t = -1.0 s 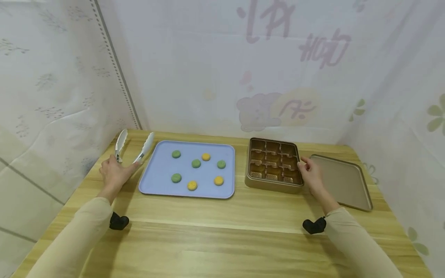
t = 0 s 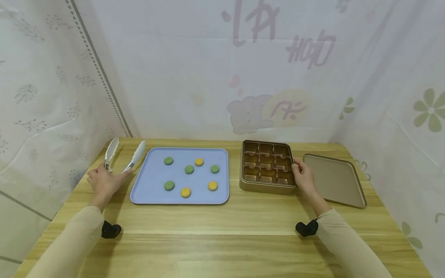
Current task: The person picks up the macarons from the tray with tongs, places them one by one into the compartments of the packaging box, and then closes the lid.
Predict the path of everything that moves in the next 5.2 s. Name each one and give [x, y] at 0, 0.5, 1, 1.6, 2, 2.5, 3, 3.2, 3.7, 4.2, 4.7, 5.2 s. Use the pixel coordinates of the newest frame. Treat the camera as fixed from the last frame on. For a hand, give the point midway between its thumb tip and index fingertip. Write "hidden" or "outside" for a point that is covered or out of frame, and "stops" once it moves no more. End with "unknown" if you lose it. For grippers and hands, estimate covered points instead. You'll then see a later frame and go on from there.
white-tipped metal tongs: [118, 169] [117, 179] [127, 195] [130, 196] [131, 196] [133, 196] [134, 194] [139, 187] [191, 171] [222, 170] [228, 169] [229, 169]
green macaron: [169, 185] [169, 185] [169, 185] [169, 185] [169, 185] [170, 185] [170, 182] [175, 175] [221, 165] [248, 167] [253, 169] [251, 178]
left hand: [112, 169] [108, 178] [124, 197] [128, 198] [129, 198] [130, 198] [130, 196] [134, 190] [182, 174] [215, 173] [222, 173] [223, 172]

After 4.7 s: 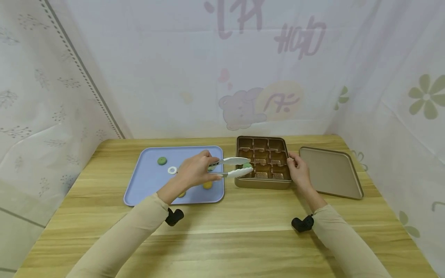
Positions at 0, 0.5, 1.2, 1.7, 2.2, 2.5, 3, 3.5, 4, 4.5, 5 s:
white-tipped metal tongs: [218, 168] [219, 169] [196, 171] [136, 174] [131, 175] [132, 174] [132, 173] [132, 175] [134, 175] [154, 170] [197, 167]
green macaron: [248, 165] [245, 174] stops
green macaron: [162, 161] [162, 161] [162, 161] [162, 161] [161, 159] [161, 159] [161, 158] [160, 159] [164, 158] [186, 153] [228, 157]
left hand: [214, 171] [216, 171] [191, 171] [132, 175] [126, 176] [127, 175] [128, 174] [128, 175] [130, 175] [150, 171] [193, 169]

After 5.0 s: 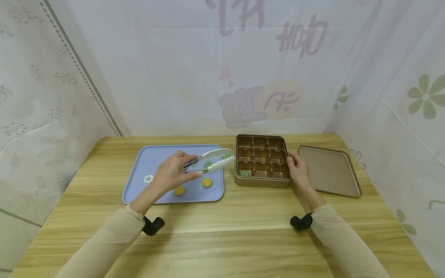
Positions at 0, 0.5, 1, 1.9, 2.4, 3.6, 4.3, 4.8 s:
white-tipped metal tongs: [197, 166] [227, 169] [236, 169] [237, 169] [219, 170] [153, 179] [153, 180] [159, 175]
green macaron: [228, 155] [259, 164] [266, 166] [263, 171] stops
left hand: [193, 168] [223, 171] [233, 171] [235, 171] [214, 171] [148, 179] [148, 180] [154, 176]

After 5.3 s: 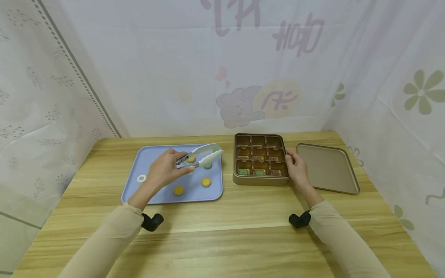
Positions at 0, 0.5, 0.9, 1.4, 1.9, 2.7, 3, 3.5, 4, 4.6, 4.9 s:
white-tipped metal tongs: [187, 162] [212, 156] [219, 156] [220, 156] [220, 156] [215, 156] [196, 162] [177, 171] stops
green macaron: [216, 150] [239, 147] [245, 149] [245, 150] [245, 150] [241, 155] stops
left hand: [183, 163] [208, 157] [215, 158] [216, 158] [217, 158] [211, 159] [192, 164] [173, 173] stops

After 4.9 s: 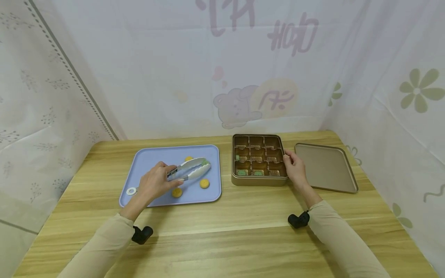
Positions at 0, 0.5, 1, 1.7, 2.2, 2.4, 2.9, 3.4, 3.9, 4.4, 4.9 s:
white-tipped metal tongs: [177, 175] [187, 167] [208, 159] [229, 159] [231, 160] [231, 161] [225, 166] [188, 187] [150, 203] [138, 207] [139, 203]
green macaron: [205, 162] [214, 155] [237, 148] [255, 152] [256, 155] [257, 156] stops
left hand: [172, 175] [181, 169] [204, 160] [225, 161] [228, 161] [228, 162] [221, 167] [184, 186] [149, 204] [134, 210] [135, 206]

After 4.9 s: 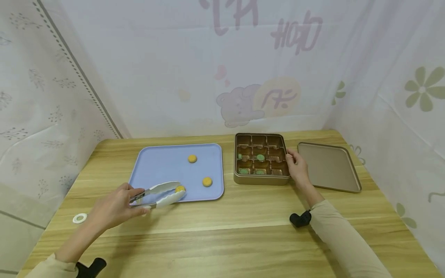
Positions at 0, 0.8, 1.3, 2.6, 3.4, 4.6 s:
white-tipped metal tongs: [143, 200] [142, 197] [132, 197] [124, 200] [114, 203] [138, 182]
yellow macaron: [180, 189] [169, 189] [163, 189] [157, 189] [155, 189] [178, 167]
left hand: [139, 203] [140, 198] [129, 200] [121, 202] [109, 206] [136, 184]

